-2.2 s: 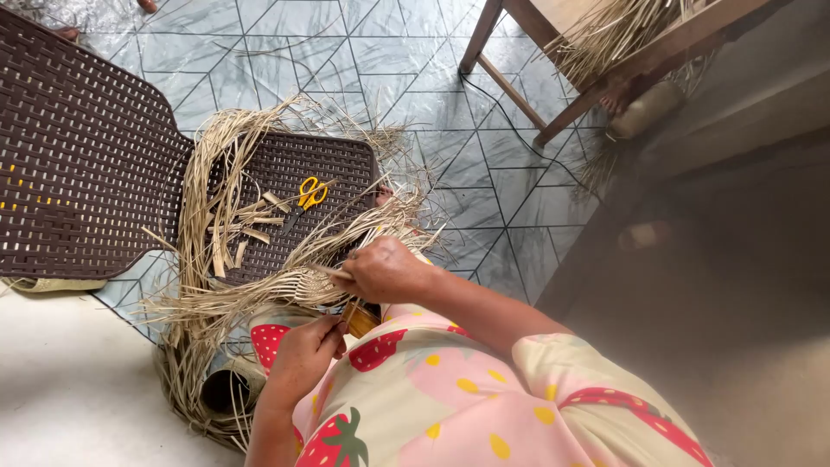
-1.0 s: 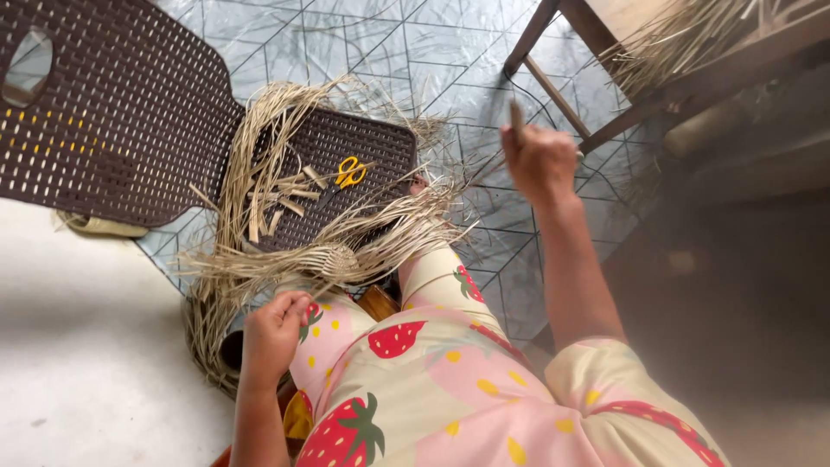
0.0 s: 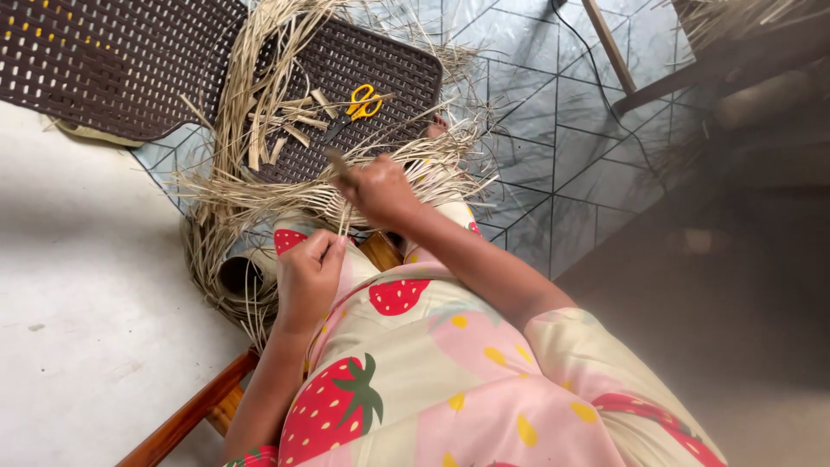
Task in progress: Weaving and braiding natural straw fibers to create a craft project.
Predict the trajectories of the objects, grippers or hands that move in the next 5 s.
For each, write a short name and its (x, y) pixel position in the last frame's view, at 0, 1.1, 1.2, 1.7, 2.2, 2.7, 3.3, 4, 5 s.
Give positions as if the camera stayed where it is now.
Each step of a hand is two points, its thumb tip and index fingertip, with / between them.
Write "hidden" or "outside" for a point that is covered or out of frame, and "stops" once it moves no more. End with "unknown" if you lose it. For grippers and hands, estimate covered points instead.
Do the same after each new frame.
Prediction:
flat wooden stick tool: (342, 169) (348, 213) (358, 180) (526, 144) (353, 166) (480, 117) (527, 137) hidden (380, 144)
long thin straw strand: (345, 221) (243, 276) (336, 245) (326, 247) (340, 220) (352, 237) (348, 349) hidden hidden
left hand: (344, 242)/(344, 253) (321, 267)/(330, 268) (302, 277)/(310, 276) (115, 310)/(133, 325) (316, 216)/(322, 226) (251, 309)/(262, 320) (274, 377)/(284, 378) (314, 221)/(315, 226) (316, 202)/(318, 203)
right hand: (333, 182)/(344, 188) (333, 229)/(364, 245) (354, 205)/(377, 214) (519, 153)/(524, 166) (327, 184)/(344, 199) (469, 122)/(481, 137) (519, 148)/(531, 135) (326, 152)/(327, 172) (373, 217)/(363, 216)

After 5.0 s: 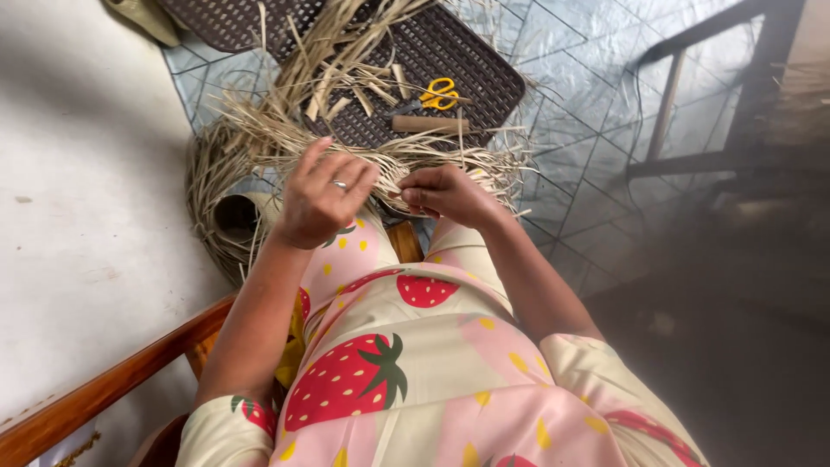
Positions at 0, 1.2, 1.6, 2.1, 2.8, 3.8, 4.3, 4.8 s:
long thin straw strand: hidden (379, 269) (380, 268) (410, 252) (383, 223) (385, 229) (392, 219) (463, 232)
left hand: (369, 164)/(369, 166) (216, 129)/(243, 131) (437, 73)/(449, 73) (363, 99)/(370, 80) (349, 128)/(361, 115) (265, 115)/(279, 110) (266, 121)/(280, 120) (456, 232)/(454, 225)
right hand: (409, 198)/(398, 194) (407, 249)/(405, 247) (411, 257)/(409, 255) (435, 255)/(431, 251) (409, 282)/(417, 278) (477, 310)/(472, 308) (510, 272)/(499, 264) (470, 243)/(471, 234)

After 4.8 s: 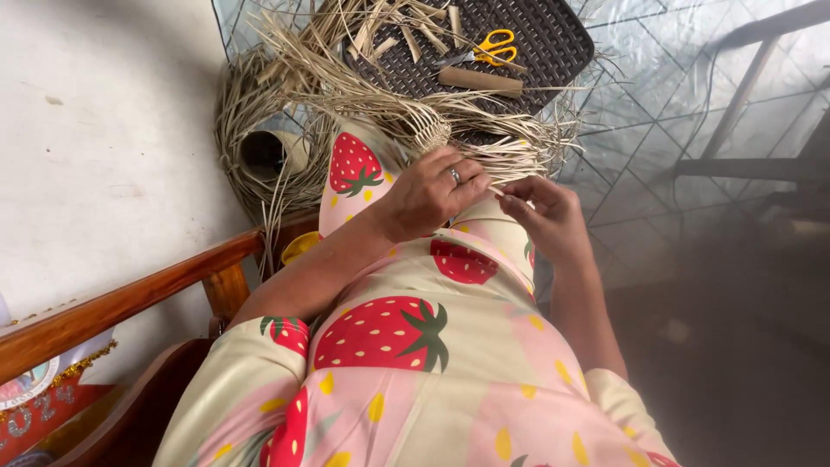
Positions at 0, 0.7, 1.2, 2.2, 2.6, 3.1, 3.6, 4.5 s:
long thin straw strand: (495, 191) (516, 180) (511, 173) (379, 126) (348, 135) (321, 136) (371, 172) (358, 182)
left hand: (491, 189)/(490, 181) (454, 180)/(458, 183) (442, 178)/(446, 178) (254, 129)/(258, 134) (197, 116)/(195, 137) (114, 121)/(142, 145) (376, 125)/(401, 123) (260, 78)/(266, 72)
right hand: (500, 204)/(501, 195) (588, 161)/(585, 156) (573, 173)/(573, 166) (504, 131)/(508, 130) (498, 139)/(498, 137) (486, 138)/(479, 133) (385, 201)/(391, 203) (472, 271)/(463, 264)

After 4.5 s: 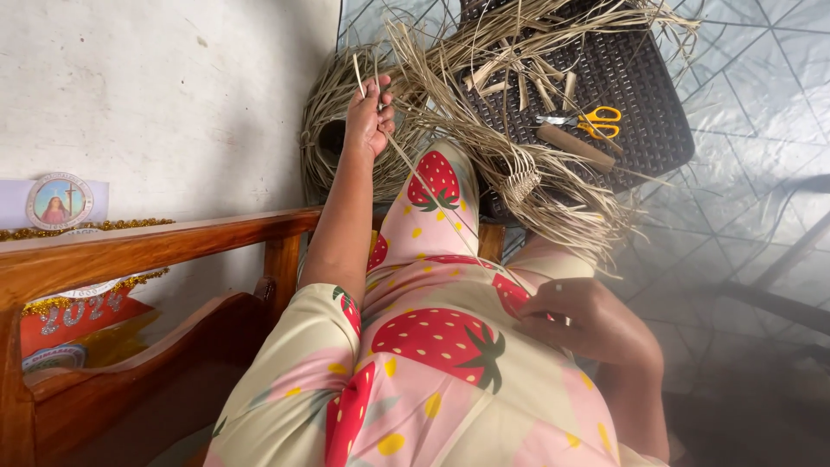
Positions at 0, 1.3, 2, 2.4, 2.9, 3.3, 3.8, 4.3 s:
woven straw piece with loose ends: (520, 175) (519, 182) (514, 186) (517, 188) (517, 187) (518, 191) stops
long thin straw strand: (438, 205) (515, 174) (426, 157) (516, 178) (518, 178) (585, 167) (632, 157) (643, 156)
left hand: (375, 83)/(383, 79) (505, 178)/(500, 176) (488, 175)/(499, 177) (501, 187)/(502, 178) (497, 184)/(496, 184) (497, 190)/(496, 190) (502, 192)/(505, 182) (504, 195)/(501, 191)
right hand: (532, 327)/(525, 317) (540, 177)/(542, 170) (528, 183)/(532, 175) (531, 182)/(537, 174) (539, 180)/(539, 175) (677, 153)/(675, 141) (511, 179)/(516, 177) (500, 179)/(508, 176)

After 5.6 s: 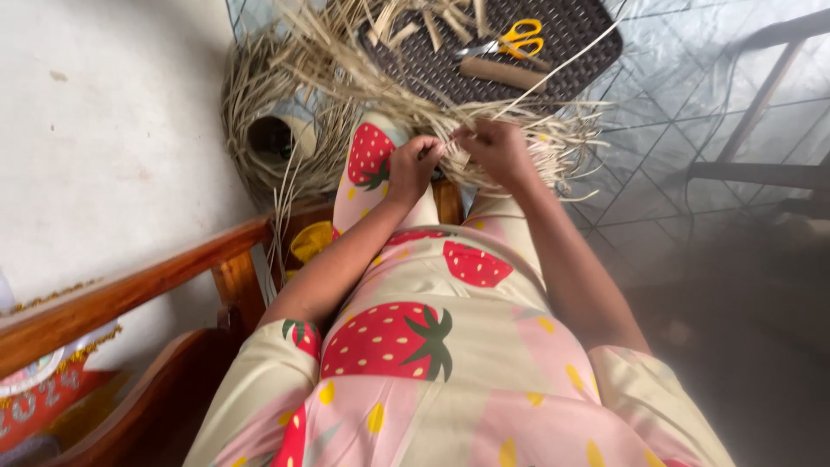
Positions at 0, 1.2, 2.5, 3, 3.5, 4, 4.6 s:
right hand: (463, 144)/(458, 136) (471, 123)/(469, 114) (449, 137)/(454, 139) (457, 166)/(468, 169) (442, 144)/(442, 147) (476, 133)/(478, 132) (538, 103)/(530, 109)

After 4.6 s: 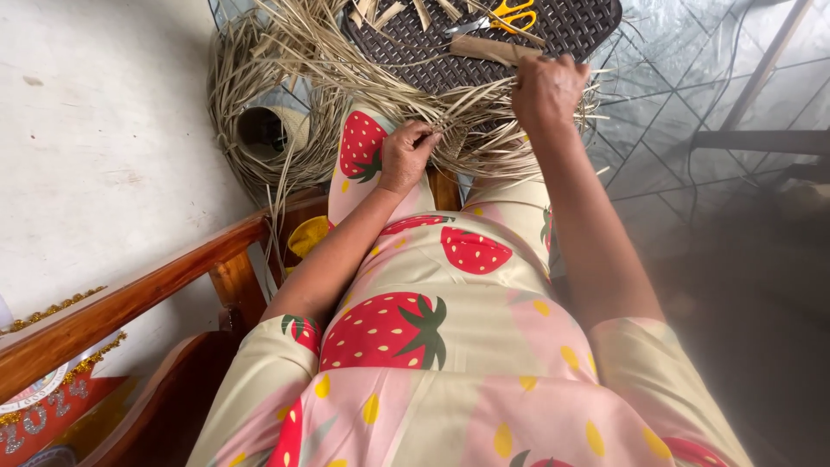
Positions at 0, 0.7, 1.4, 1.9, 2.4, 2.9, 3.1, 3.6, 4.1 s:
right hand: (530, 77)/(522, 84) (453, 152)/(455, 146) (453, 156)/(468, 159) (428, 135)/(431, 133) (451, 132)/(462, 120) (439, 125)/(444, 115) (444, 137)/(450, 125) (437, 139)/(442, 132) (454, 145)/(469, 149)

